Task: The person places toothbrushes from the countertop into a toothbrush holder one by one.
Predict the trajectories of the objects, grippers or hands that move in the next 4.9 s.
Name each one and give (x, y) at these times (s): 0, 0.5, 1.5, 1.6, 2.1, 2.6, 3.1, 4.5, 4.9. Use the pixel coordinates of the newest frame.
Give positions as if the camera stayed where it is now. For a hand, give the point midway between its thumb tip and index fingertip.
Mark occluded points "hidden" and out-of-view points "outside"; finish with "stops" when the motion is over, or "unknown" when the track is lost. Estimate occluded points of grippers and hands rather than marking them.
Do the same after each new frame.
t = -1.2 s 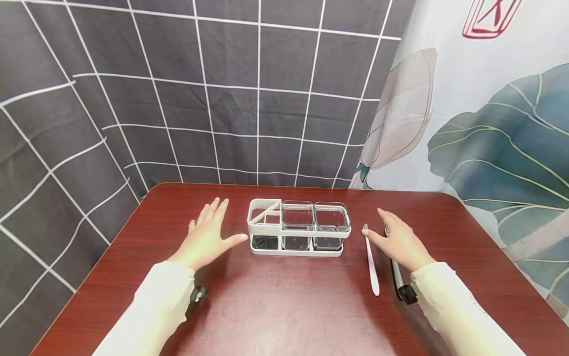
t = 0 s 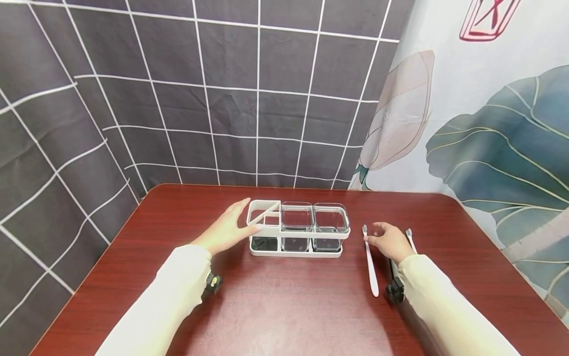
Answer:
pink toothbrush: (370, 261) (370, 261) (369, 260) (370, 259) (372, 261) (371, 255) (371, 243) (343, 193) (325, 185)
right hand: (375, 232) (374, 238) (371, 244) (371, 243) (371, 243) (370, 235) (372, 219) (353, 168) (339, 160)

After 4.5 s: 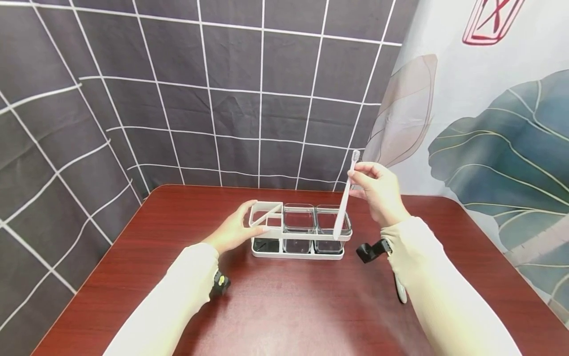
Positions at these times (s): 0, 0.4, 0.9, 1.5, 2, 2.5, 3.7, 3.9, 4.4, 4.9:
pink toothbrush: (346, 195) (328, 186) (313, 181) (295, 183) (279, 194) (274, 207) (270, 214) stops
right hand: (355, 170) (341, 162) (327, 160) (307, 164) (286, 180) (277, 194) (272, 204) (271, 204) (270, 203) (286, 198)

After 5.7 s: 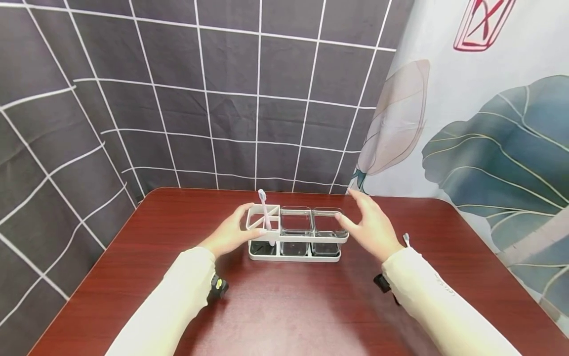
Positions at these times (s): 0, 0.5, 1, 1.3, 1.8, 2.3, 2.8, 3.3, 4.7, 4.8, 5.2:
pale gray-green toothbrush: (391, 265) (391, 265) (391, 265) (391, 265) (391, 265) (391, 266) (390, 265) (390, 265) (384, 245) (384, 241) (382, 228)
right hand: (347, 202) (368, 208) (379, 219) (383, 226) (392, 236) (394, 243) (394, 246) (392, 249) (389, 225) (389, 220) (391, 205)

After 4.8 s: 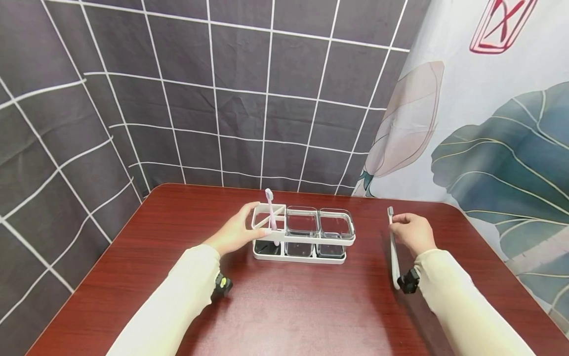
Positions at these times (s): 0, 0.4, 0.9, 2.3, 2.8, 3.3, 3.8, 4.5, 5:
pale gray-green toothbrush: (394, 247) (393, 234) (390, 216) (323, 193) (307, 184) (293, 184) (285, 196) (281, 215) (282, 216)
right hand: (396, 224) (398, 209) (397, 190) (333, 168) (318, 162) (303, 166) (290, 182) (285, 202) (288, 206)

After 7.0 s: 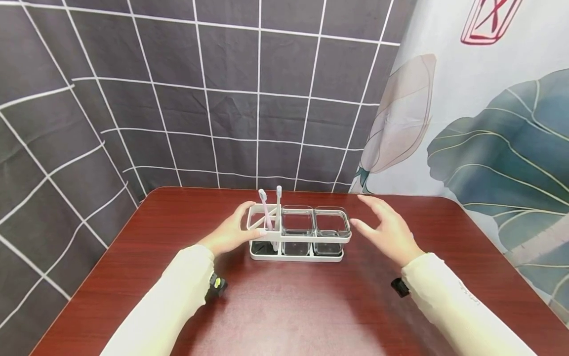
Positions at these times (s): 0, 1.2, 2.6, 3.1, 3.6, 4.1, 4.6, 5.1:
light blue toothbrush: (422, 270) (422, 270) (422, 269) (421, 269) (421, 267) (415, 255) (409, 241) (399, 227)
right hand: (360, 209) (413, 243) (419, 249) (419, 251) (419, 246) (412, 233) (406, 218) (398, 203)

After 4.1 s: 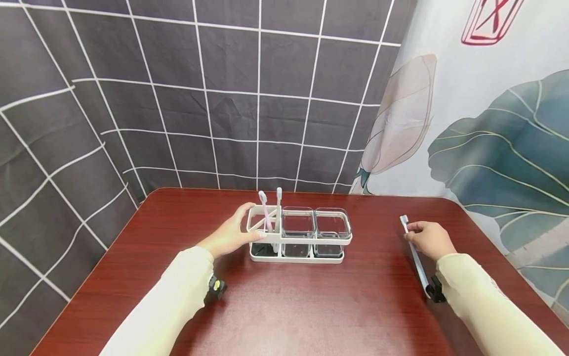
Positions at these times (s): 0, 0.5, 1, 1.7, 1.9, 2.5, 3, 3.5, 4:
light blue toothbrush: (416, 257) (410, 242) (399, 227) (373, 206) (360, 201) (323, 190) (297, 189) (280, 199) (276, 210)
right hand: (413, 234) (407, 219) (399, 204) (375, 180) (365, 176) (333, 169) (305, 173) (287, 185) (278, 195)

